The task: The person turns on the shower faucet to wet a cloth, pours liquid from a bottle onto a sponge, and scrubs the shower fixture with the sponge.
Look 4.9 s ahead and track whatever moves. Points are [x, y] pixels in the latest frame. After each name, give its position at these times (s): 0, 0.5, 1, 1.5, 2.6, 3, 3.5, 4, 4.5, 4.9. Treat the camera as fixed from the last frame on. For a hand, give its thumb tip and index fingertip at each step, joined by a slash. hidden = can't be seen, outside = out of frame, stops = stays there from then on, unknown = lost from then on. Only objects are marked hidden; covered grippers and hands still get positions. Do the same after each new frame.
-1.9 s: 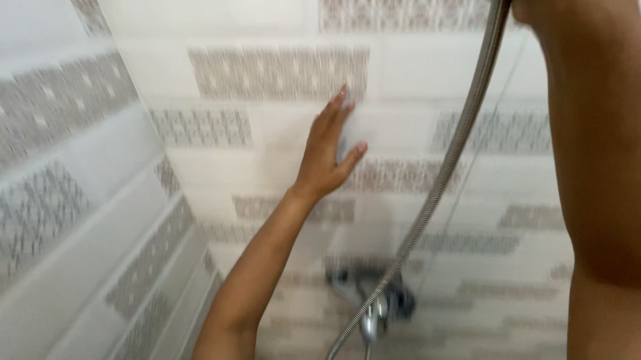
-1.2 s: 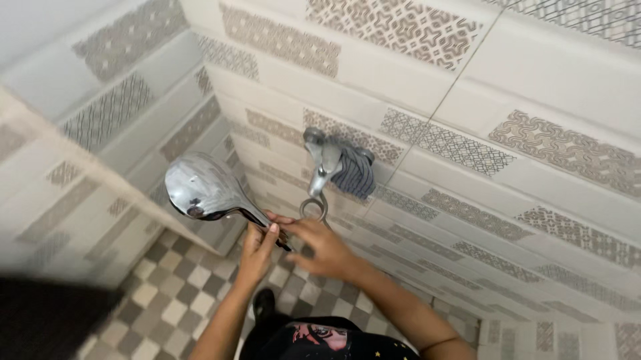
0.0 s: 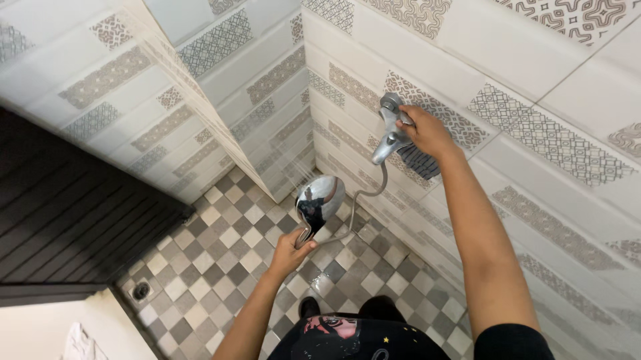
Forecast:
chrome handheld shower head: [319, 202] [390, 206] [397, 210] [397, 223] [408, 234] [398, 243] [398, 249] [406, 257] [389, 269] [393, 264]
chrome faucet lever: [404, 120] [402, 116] [389, 120] stops
left hand: [316, 242]/[307, 239] [378, 244]/[364, 232] [384, 247]/[376, 232] [375, 268]/[363, 248] [325, 296]/[324, 289] [327, 298]/[326, 291] [326, 298]/[325, 292] [327, 302]/[327, 296] [325, 306]/[324, 300] [321, 308]/[321, 302]
right hand: [397, 123]/[400, 107] [408, 125]/[411, 105] [383, 245]/[378, 232] [372, 250]/[370, 246] [382, 250]/[384, 244] [381, 265]/[385, 266] [381, 269]/[385, 271] [386, 274]/[387, 275] [373, 287]/[379, 292] [374, 282]/[377, 281]

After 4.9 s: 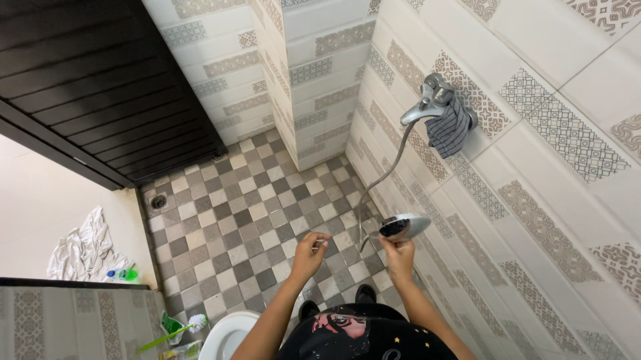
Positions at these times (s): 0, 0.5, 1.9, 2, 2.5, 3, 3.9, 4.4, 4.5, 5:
chrome handheld shower head: [404, 227] [431, 207] [527, 116] [528, 86] [483, 74] [462, 77] [454, 75] [472, 73] stops
gray-blue striped cloth: [448, 129] [448, 129] [448, 129] [448, 129] [448, 129] [458, 152] [405, 196] [407, 193] [408, 194] [368, 227]
chrome faucet lever: [439, 96] [439, 96] [439, 96] [449, 103] [467, 107] stops
left hand: [327, 244]/[328, 239] [320, 243]/[321, 238] [442, 141]/[455, 122] [456, 125]/[473, 102] [446, 148]/[436, 133] [458, 155]/[452, 151] [405, 185]/[401, 186] [405, 181]/[398, 181] [406, 182]/[399, 182] [366, 228]/[356, 224]
right hand: [381, 238]/[383, 238] [393, 197]/[404, 195] [490, 140]/[496, 138] [496, 120]/[504, 122] [475, 106]/[486, 105] [465, 103]/[475, 100] [466, 96]/[468, 88] [473, 108]/[472, 100] [462, 120]/[463, 114] [359, 206]/[348, 195]

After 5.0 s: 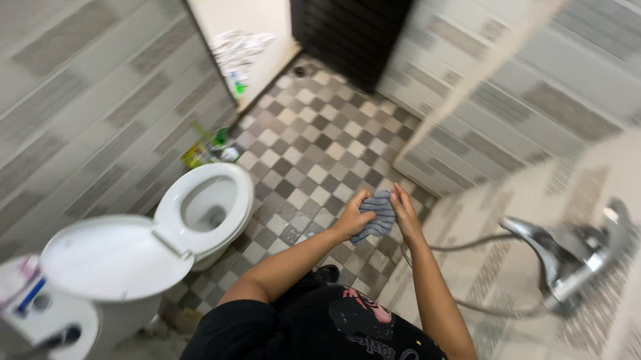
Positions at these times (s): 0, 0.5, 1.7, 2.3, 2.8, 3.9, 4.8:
gray-blue striped cloth: [376, 215] [262, 230] [180, 255] [247, 159] [228, 106] [260, 43] [237, 65]
plastic bottle of green liquid: [238, 85] [238, 85] [238, 85] [238, 85] [238, 85] [238, 85] [229, 61]
blue bottle cap: [232, 74] [232, 74] [232, 74] [232, 74] [232, 74] [232, 74] [227, 52]
left hand: [373, 213]/[372, 203] [276, 219]/[264, 210] [193, 240]/[199, 236] [246, 160]/[244, 166] [239, 110]/[238, 116] [262, 56]/[258, 62] [241, 78]/[232, 80]
right hand: [390, 195]/[394, 183] [270, 205]/[272, 206] [194, 230]/[199, 238] [266, 146]/[264, 153] [261, 100]/[261, 105] [257, 31]/[256, 34] [222, 53]/[214, 46]

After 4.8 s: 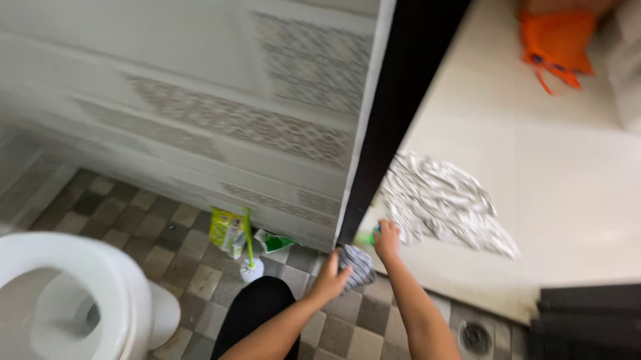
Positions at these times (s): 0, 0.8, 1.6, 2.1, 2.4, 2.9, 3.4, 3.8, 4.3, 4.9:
gray-blue striped cloth: [356, 266] [335, 275] outside hidden hidden hidden hidden hidden hidden hidden
plastic bottle of green liquid: [368, 237] [366, 304] outside hidden outside outside outside outside outside outside
blue bottle cap: [379, 229] [382, 284] hidden hidden hidden hidden hidden hidden hidden hidden
left hand: [350, 267]/[342, 249] [309, 254]/[307, 226] unknown
right hand: [369, 224]/[375, 206] [355, 279]/[352, 248] unknown

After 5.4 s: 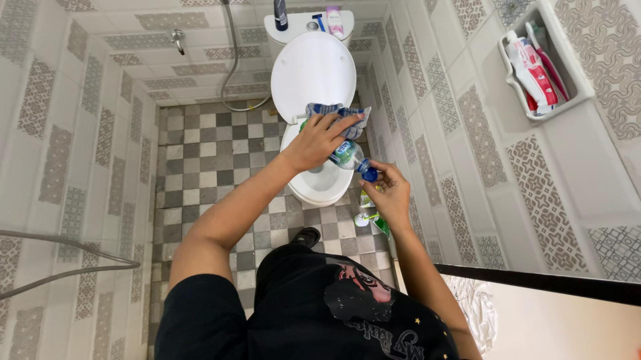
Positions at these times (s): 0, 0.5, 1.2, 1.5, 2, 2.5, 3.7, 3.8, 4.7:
gray-blue striped cloth: [340, 119] [348, 112] [350, 110] [347, 119] [341, 133] [363, 163] outside outside outside
plastic bottle of green liquid: [343, 152] [349, 148] [351, 147] [351, 152] [346, 160] [358, 189] outside outside outside
blue bottle cap: [370, 174] [373, 172] [375, 170] [375, 172] [373, 177] [385, 205] outside outside outside
left hand: [338, 144]/[337, 142] [344, 140]/[342, 136] [346, 139]/[344, 136] [342, 143]/[343, 138] [332, 154]/[341, 145] [347, 186]/[354, 175] outside outside outside
right hand: [361, 181]/[369, 162] [366, 179]/[373, 160] [367, 177]/[374, 159] [367, 179]/[374, 161] [366, 184]/[372, 165] [377, 212]/[385, 194] outside outside outside

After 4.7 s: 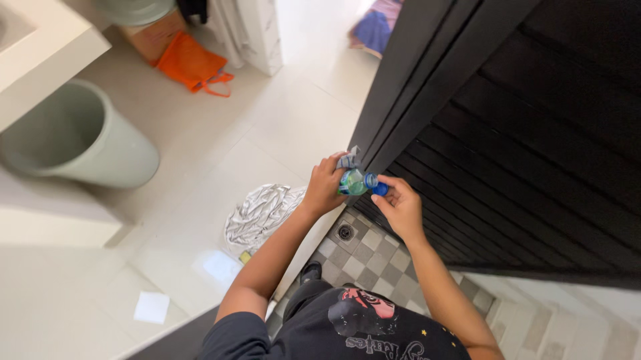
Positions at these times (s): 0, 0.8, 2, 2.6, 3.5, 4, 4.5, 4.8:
gray-blue striped cloth: [348, 159] [357, 123] [409, 138] [447, 185] outside outside outside outside
plastic bottle of green liquid: [353, 183] [360, 149] [400, 171] [430, 215] outside outside outside outside
blue bottle cap: [382, 189] [382, 168] [415, 201] [436, 248] outside outside outside outside
left hand: [349, 189]/[351, 165] [345, 153]/[354, 137] [396, 159]/[401, 157] [422, 203]/[430, 203] outside outside outside outside
right hand: [374, 196]/[378, 177] [374, 173]/[385, 158] [404, 202]/[421, 192] [423, 246]/[443, 240] outside outside outside outside

